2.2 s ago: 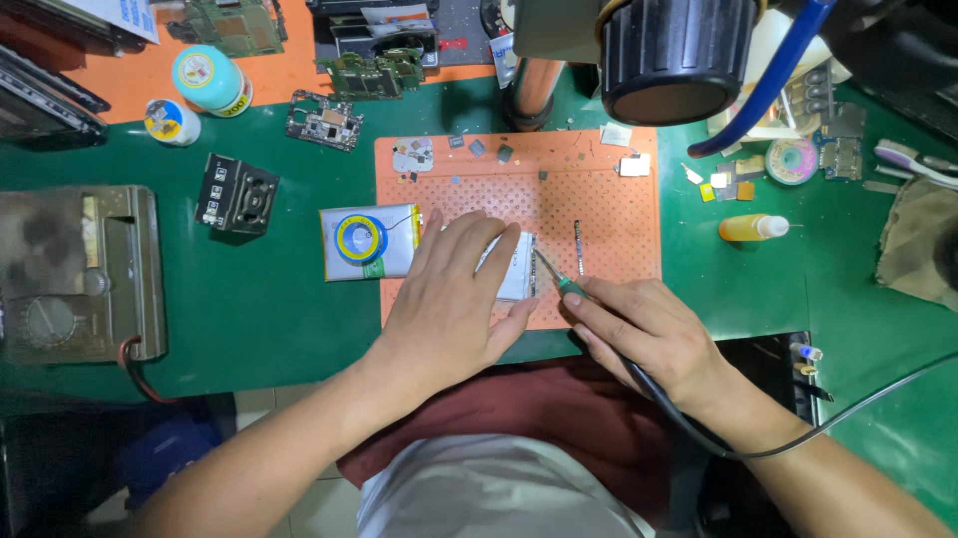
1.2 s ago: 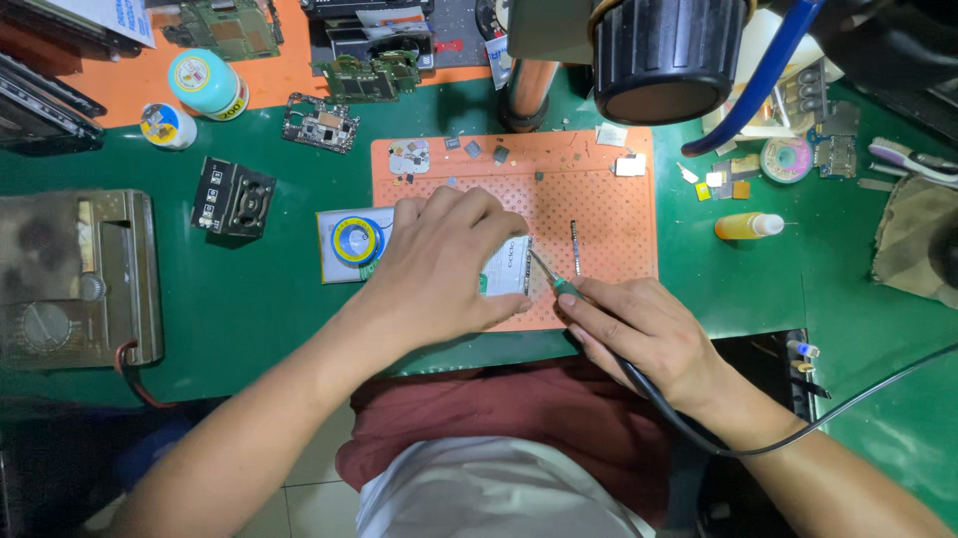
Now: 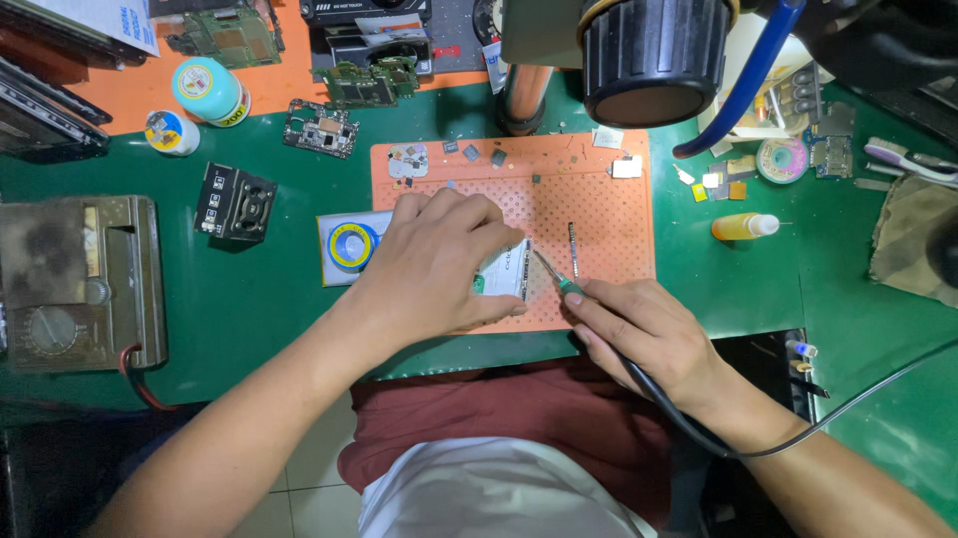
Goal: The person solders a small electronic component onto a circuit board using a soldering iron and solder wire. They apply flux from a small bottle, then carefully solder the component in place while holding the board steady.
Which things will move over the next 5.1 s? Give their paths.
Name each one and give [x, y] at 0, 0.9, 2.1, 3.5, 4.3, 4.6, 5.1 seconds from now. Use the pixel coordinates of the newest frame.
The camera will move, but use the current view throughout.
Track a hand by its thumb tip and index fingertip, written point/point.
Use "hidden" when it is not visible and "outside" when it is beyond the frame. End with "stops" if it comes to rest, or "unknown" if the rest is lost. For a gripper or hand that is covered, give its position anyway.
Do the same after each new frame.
green-handled soldering iron: [599, 321] [594, 327] [593, 325] [602, 325] [613, 323] [638, 309] [650, 310]
white phone battery with printed label: [485, 266] [482, 270] [482, 268] [471, 270] [467, 268] stops
left hand: [517, 303]/[512, 245] [510, 313]/[506, 245] [508, 311]/[504, 245] [493, 315]/[494, 240] [492, 313]/[488, 244] [510, 322]/[493, 316] [525, 303]/[525, 305]
right hand: [577, 328]/[564, 307] [573, 328]/[560, 311] [572, 329]/[559, 309] [580, 328]/[566, 307] [596, 325]/[583, 298] [629, 310]/[616, 280] [642, 311]/[632, 282]

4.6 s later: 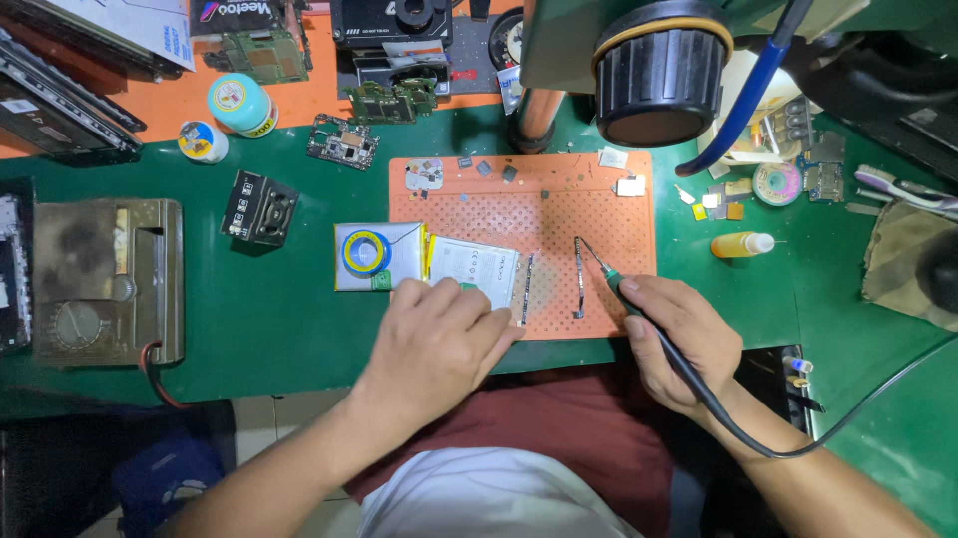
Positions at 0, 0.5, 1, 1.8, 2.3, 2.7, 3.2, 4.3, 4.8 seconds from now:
blue and yellow solder wire spool: [365, 251] [365, 251] [365, 251] [365, 251] [347, 239] [331, 228] [439, 120] [472, 110] [472, 110]
thin battery circuit strip: [527, 288] [546, 275] [550, 275] [531, 273] [551, 282] stops
left hand: [519, 327]/[503, 321] [534, 310]/[533, 312] [547, 308]/[538, 319] [505, 303]/[500, 317] [437, 290]/[406, 253] [369, 257]/[366, 197] [461, 163]/[464, 164] [304, 243]/[273, 209] [322, 236]/[286, 180]

